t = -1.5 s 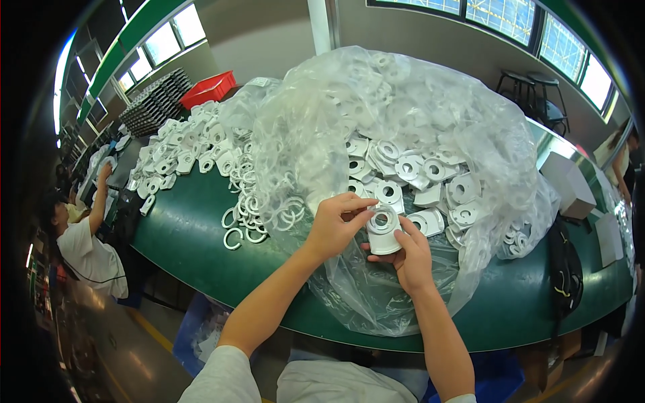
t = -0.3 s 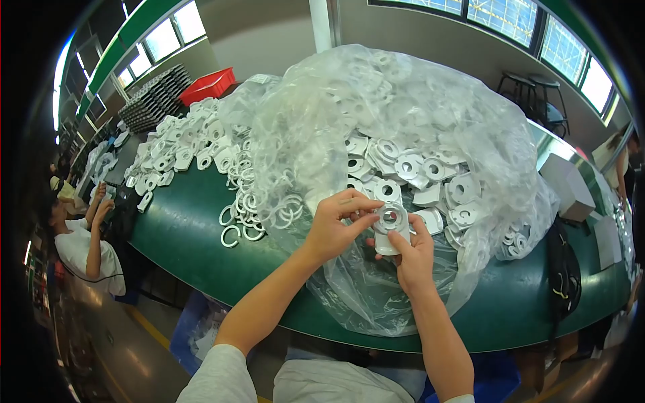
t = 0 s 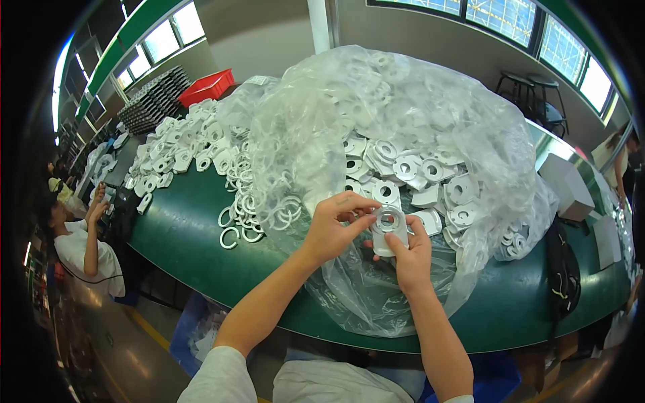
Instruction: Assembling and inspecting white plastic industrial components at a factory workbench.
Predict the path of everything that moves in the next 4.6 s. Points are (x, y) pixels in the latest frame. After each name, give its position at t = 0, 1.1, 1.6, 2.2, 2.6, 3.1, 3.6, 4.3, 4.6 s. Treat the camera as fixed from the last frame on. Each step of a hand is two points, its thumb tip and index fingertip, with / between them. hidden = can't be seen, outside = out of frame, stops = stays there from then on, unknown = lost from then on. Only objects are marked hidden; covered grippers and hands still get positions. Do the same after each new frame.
white plastic plate with round hole: (389, 231) (389, 236) (379, 249) (378, 237) (249, 229) (233, 159) hidden hidden hidden
left hand: (373, 218)/(378, 204) (373, 221)/(376, 214) (374, 228)/(378, 219) (380, 239)/(383, 213) (234, 209)/(237, 206) (227, 171)/(226, 163) (492, 256)/(498, 252) (490, 250)/(495, 240) (499, 246)/(499, 236)
right hand: (388, 233)/(392, 220) (398, 224)/(385, 224) (388, 230)/(375, 235) (397, 223)/(388, 231) (400, 226)/(379, 242) (392, 231)/(378, 246) (361, 237)/(359, 243) (358, 241)/(359, 242) (395, 221)/(396, 220)

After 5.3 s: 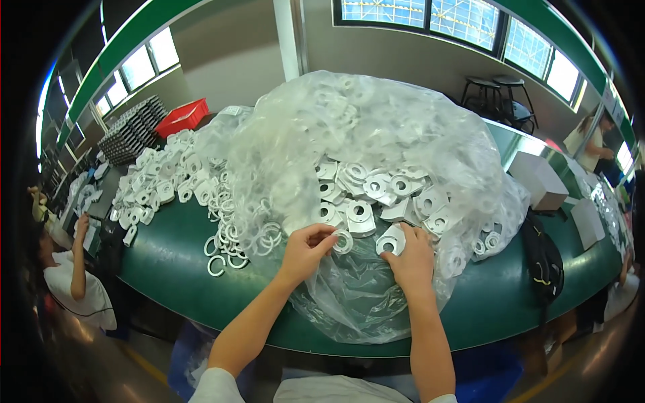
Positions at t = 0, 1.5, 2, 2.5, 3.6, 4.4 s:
white plastic plate with round hole: (391, 242) (366, 265) (364, 253) (365, 247) stops
white plastic washer: (342, 242) (359, 261) (358, 247) (362, 237) stops
white C-shaped plastic ring: (217, 266) (217, 266) (218, 272) (307, 231) (363, 234) (362, 237)
left hand: (337, 237)/(339, 231) (313, 258)/(310, 248) (216, 266)/(214, 260) (301, 226)/(303, 225) (349, 234)/(349, 230) (349, 236)/(352, 229)
right hand: (390, 253)/(406, 224) (356, 274)/(361, 267) (359, 257)/(358, 248) (369, 247)/(363, 237) stops

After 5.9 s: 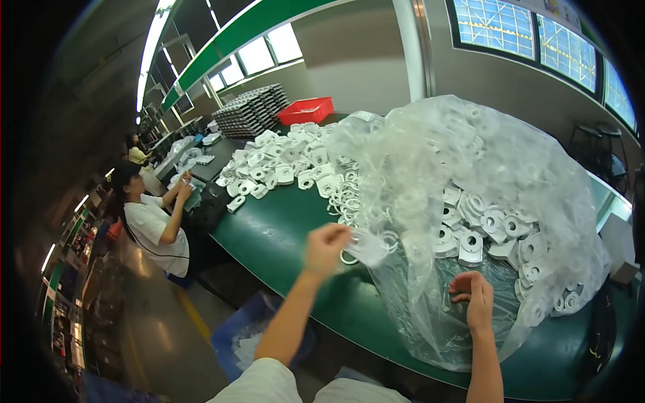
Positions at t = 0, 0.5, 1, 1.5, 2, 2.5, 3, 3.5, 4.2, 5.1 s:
white plastic plate with round hole: (471, 246) (471, 246) (476, 244) (472, 260) (472, 266) (471, 273) (472, 274) (470, 272) (472, 272) (466, 278)
white plastic washer: hidden hidden hidden (559, 301) (523, 284) (475, 262) (476, 264) (474, 264) (475, 263) (467, 268)
white C-shaped plastic ring: (332, 236) (332, 236) (332, 236) (332, 236) (332, 236) (332, 236) (325, 236) (366, 218) (475, 261) (470, 266)
left hand: (352, 234)/(354, 232) (328, 205)/(327, 191) (464, 259)/(466, 252) (548, 305)/(553, 304) (505, 272)/(514, 264) (453, 285)/(472, 272) (317, 244)/(318, 237) (354, 217)/(355, 213) (463, 262)/(463, 259) (459, 259)/(460, 260)
right hand: (479, 272)/(459, 280) (474, 270)/(458, 279) (493, 260)/(476, 260) (476, 260)/(481, 251) (467, 265)/(476, 248) (477, 268)/(475, 258) (481, 267)/(476, 259) (481, 267)/(473, 260) (478, 269)/(472, 260) (466, 279)/(467, 262)

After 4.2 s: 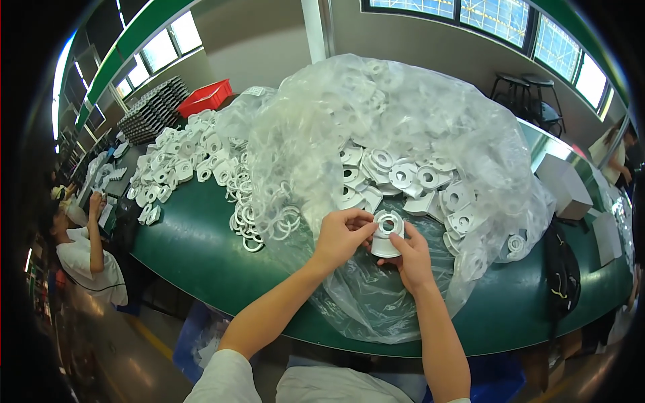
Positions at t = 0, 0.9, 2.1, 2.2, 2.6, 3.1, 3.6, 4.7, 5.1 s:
white plastic plate with round hole: (387, 235) (381, 242) (380, 256) (379, 252) (381, 252) (369, 248) (168, 203) hidden hidden
white plastic plate with round hole: hidden hidden hidden hidden hidden hidden hidden (357, 198) (337, 197)
white plastic washer: hidden hidden hidden hidden hidden hidden hidden (482, 220) (340, 216)
left hand: (374, 226)/(374, 222) (368, 223)/(370, 224) (375, 234)/(377, 230) (373, 233)/(375, 229) (374, 241)/(376, 234) (345, 236)/(350, 219) (180, 207)/(172, 199) (472, 218)/(476, 211) (342, 213)/(344, 202)
right hand: (393, 230)/(385, 222) (380, 243)/(378, 225) (387, 237)/(378, 248) (388, 235)/(377, 246) (385, 240)/(380, 247) (401, 229)/(377, 241) (381, 237)/(366, 251) (367, 243)/(366, 245) (370, 242)/(364, 245)

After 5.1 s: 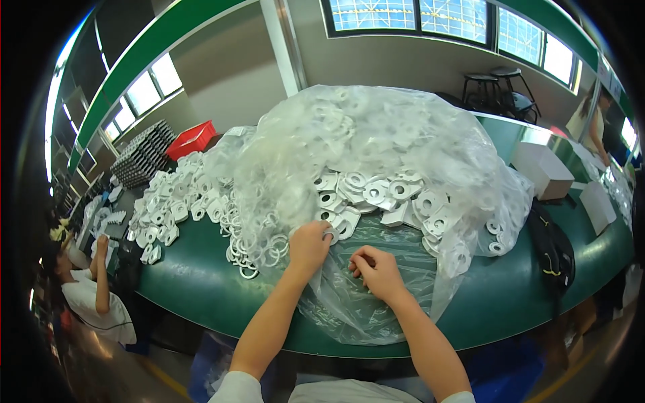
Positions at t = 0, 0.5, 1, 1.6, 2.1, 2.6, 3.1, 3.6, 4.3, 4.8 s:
white plastic plate with round hole: (324, 220) (378, 236) (368, 251) (375, 250) (372, 258) (370, 259) stops
white plastic washer: (330, 237) (343, 249) (366, 244) (370, 246) (373, 248) (371, 250) (368, 250) (364, 255) hidden hidden
white C-shaped plastic ring: hidden hidden hidden hidden hidden (254, 268) (244, 234) (358, 242) (365, 251) (367, 250)
left hand: (331, 234)/(331, 224) (344, 250)/(346, 242) (355, 252)/(363, 243) (365, 249)/(370, 241) (275, 272)/(274, 264) (246, 270)/(248, 271) (240, 233)/(242, 233) (345, 252)/(353, 242) (343, 268)/(361, 262) (340, 252)/(349, 244)
right hand: (359, 257)/(354, 260) (385, 239)/(378, 233) (371, 248)/(370, 241) (373, 248)/(373, 236) (373, 250)/(368, 244) (370, 251)/(367, 241) (373, 245)/(363, 241) (382, 237)/(359, 240) (367, 259)/(364, 238) (368, 260)/(373, 226)

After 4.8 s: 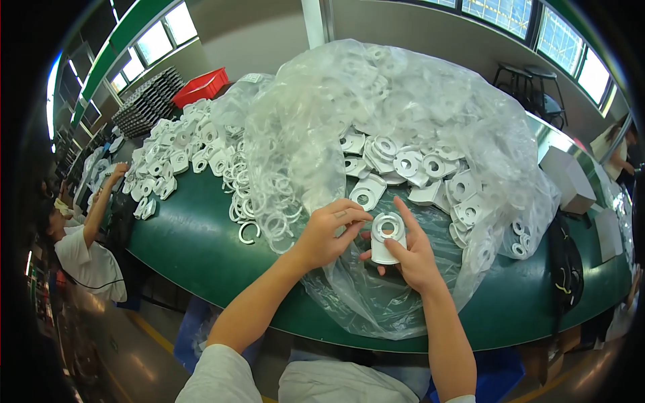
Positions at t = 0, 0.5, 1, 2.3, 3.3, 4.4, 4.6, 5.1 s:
white C-shaped plastic ring: (388, 227) (381, 233) (379, 230) hidden hidden (378, 231) (378, 223) (375, 225)
left hand: (357, 226)/(370, 218) (365, 228)/(372, 218) (366, 224)/(370, 215) (372, 231)/(378, 218) (369, 244)/(379, 232) (360, 225)/(369, 217) stops
right hand: (388, 240)/(397, 200) (383, 246)/(389, 204) (380, 245)/(381, 208) (390, 228)/(374, 234) (386, 249)/(386, 229) (391, 236)/(375, 238) (388, 236)/(380, 230) (381, 239)/(376, 226)

